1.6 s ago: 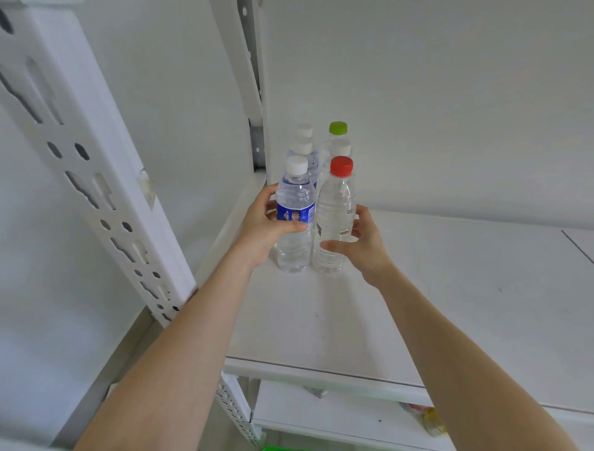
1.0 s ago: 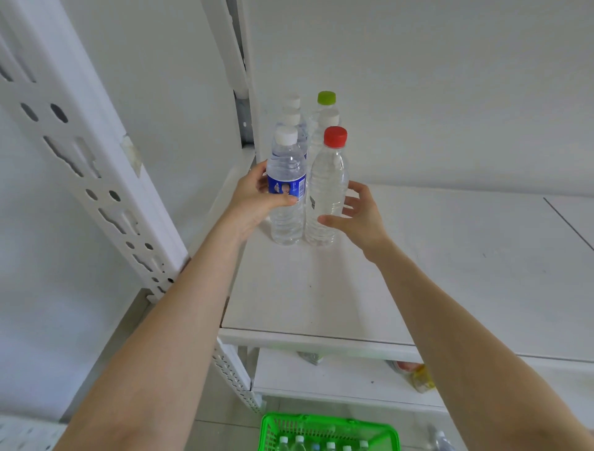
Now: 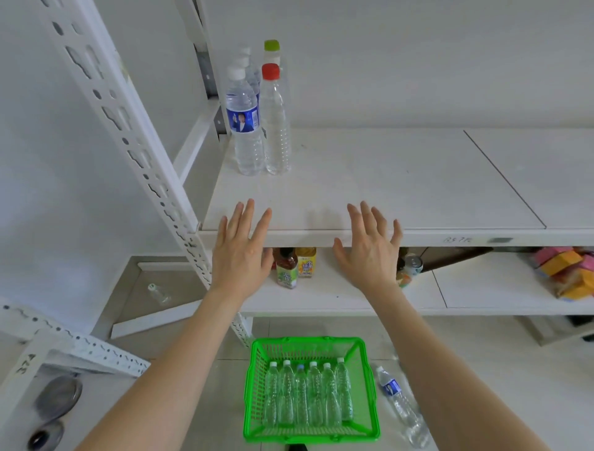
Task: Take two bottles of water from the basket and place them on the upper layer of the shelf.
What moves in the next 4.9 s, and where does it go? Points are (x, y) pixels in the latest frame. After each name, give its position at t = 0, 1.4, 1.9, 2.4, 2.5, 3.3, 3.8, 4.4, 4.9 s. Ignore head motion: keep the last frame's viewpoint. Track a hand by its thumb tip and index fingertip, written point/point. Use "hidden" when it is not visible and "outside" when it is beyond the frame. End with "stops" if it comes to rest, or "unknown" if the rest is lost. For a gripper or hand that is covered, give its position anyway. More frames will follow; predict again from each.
clear white-cap water bottle: (315, 393) (315, 393) (315, 393) (315, 393) (315, 393) (316, 386) (317, 382) (309, 379) (308, 378)
clear white-cap water bottle: (330, 394) (330, 394) (330, 394) (330, 394) (330, 394) (329, 390) (331, 388) (335, 379) (340, 375)
left hand: (266, 249)/(265, 212) (301, 431)/(295, 398) (310, 394)/(299, 375) (319, 378)/(309, 365) (319, 376)/(309, 367) (323, 365)/(311, 360) (319, 361)/(311, 357) (310, 359)/(305, 357) (307, 356)/(305, 352)
right hand: (339, 238)/(353, 211) (354, 425)/(367, 406) (335, 402)/(349, 387) (326, 401)/(341, 390) (324, 403)/(340, 391) (322, 403)/(339, 391) (327, 407)/(333, 391) (328, 394)/(332, 382) (333, 392)/(335, 377)

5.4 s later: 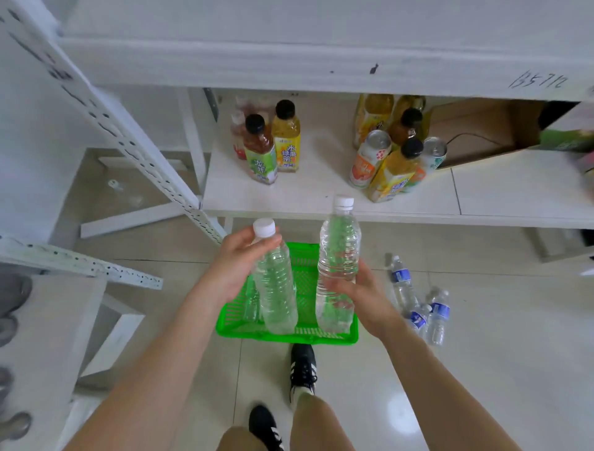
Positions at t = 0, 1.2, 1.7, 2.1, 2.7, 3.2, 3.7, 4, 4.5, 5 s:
clear white-cap water bottle: (274, 279) hidden hidden outside outside outside outside outside outside outside
clear white-cap water bottle: (339, 265) hidden outside outside outside outside outside outside outside outside
right hand: (322, 284)/(326, 258) (364, 301)/(399, 96) outside outside outside outside outside outside outside (275, 99)/(303, 33)

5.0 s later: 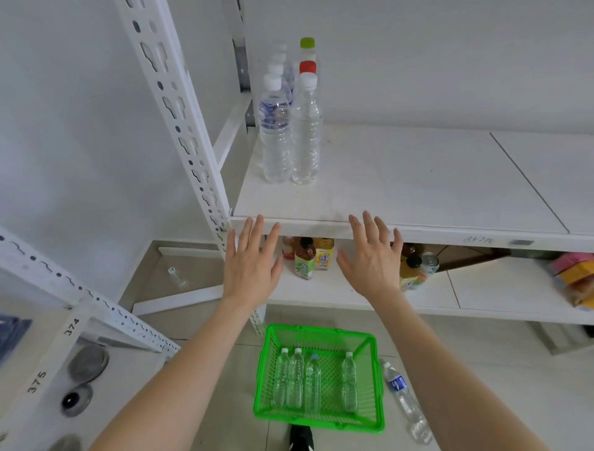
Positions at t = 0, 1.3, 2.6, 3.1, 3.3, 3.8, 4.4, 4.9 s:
blue-cap water bottle: (313, 384) (313, 384) (313, 384) (316, 379) (317, 379) (313, 374) (323, 377) (347, 415)
clear white-cap water bottle: (349, 382) (349, 382) (349, 382) (344, 380) (343, 382) (345, 373) (365, 372) (401, 396)
left hand: (278, 257)/(273, 226) outside/(318, 417) (321, 384)/(311, 363) (321, 377)/(308, 364) (322, 377)/(310, 365) (317, 371)/(300, 357) (327, 374)/(306, 353) (353, 389)/(325, 348)
right hand: (341, 251)/(355, 222) outside/(405, 422) (338, 387)/(355, 373) (339, 385)/(354, 374) (335, 385)/(351, 378) (338, 382)/(350, 370) (356, 384)/(369, 365) (383, 404)/(397, 371)

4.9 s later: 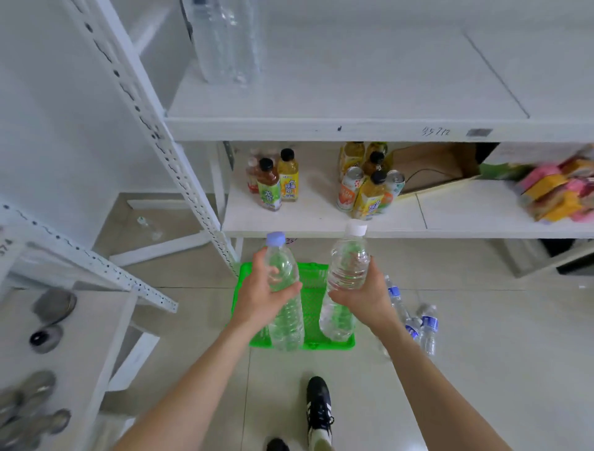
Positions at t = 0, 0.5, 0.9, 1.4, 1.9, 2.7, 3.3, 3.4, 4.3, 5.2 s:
blue-cap water bottle: (283, 292) (326, 208) (345, 117) (306, 32) (300, 16) (298, 3) outside outside outside outside
clear white-cap water bottle: (345, 281) (398, 194) (412, 115) (371, 31) (356, 21) (335, 5) outside outside outside outside
left hand: (302, 285)/(275, 250) (355, 200)/(322, 142) (378, 106)/(340, 47) (333, 23)/outside (321, 7)/outside (316, 19)/outside (306, 36)/outside (304, 35)/outside (292, 39)/(270, 2) (315, 106)/(310, 80)
right hand: (332, 296)/(347, 267) (386, 213)/(400, 169) (406, 126)/(419, 81) (356, 39)/outside (343, 26)/outside (324, 24)/outside (316, 27)/(326, 2) (315, 25)/outside (317, 18)/outside (363, 80)/(378, 53)

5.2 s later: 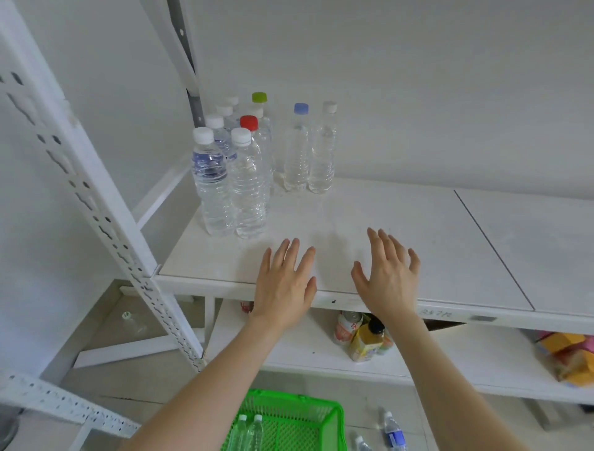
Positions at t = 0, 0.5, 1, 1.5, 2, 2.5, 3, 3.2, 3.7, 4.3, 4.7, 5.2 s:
clear white-cap water bottle: (239, 434) (239, 434) (239, 434) (239, 434) (239, 434) (239, 434) outside outside outside outside outside outside
clear white-cap water bottle: (254, 434) (254, 434) (254, 434) (254, 434) (254, 434) (254, 434) outside outside outside outside outside outside
left hand: (309, 279)/(306, 251) (309, 366)/(302, 326) outside outside outside outside/(234, 432) (246, 445)/(235, 429) (248, 444)/(237, 428) (250, 446)/(239, 428) (243, 446)/(233, 426) (232, 448)/(221, 423) (217, 449)/(206, 414)
right hand: (358, 263)/(374, 236) (367, 360)/(383, 322) outside outside outside outside/(272, 444) outside outside/(270, 449) outside outside outside outside/(261, 448)

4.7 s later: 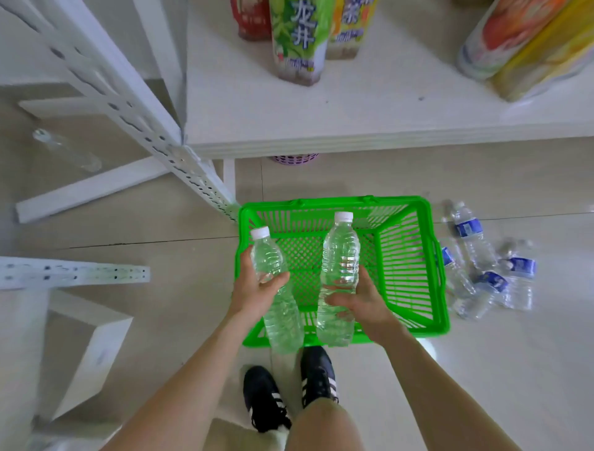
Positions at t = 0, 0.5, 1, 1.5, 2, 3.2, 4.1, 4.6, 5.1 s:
clear white-cap water bottle: (277, 290) (264, 316) (371, 401) hidden hidden hidden hidden hidden hidden
clear white-cap water bottle: (339, 279) (380, 284) outside hidden hidden hidden hidden hidden hidden
left hand: (288, 274)/(259, 247) (287, 294)/(232, 234) unknown
right hand: (326, 302)/(334, 271) (369, 335)/(385, 273) unknown

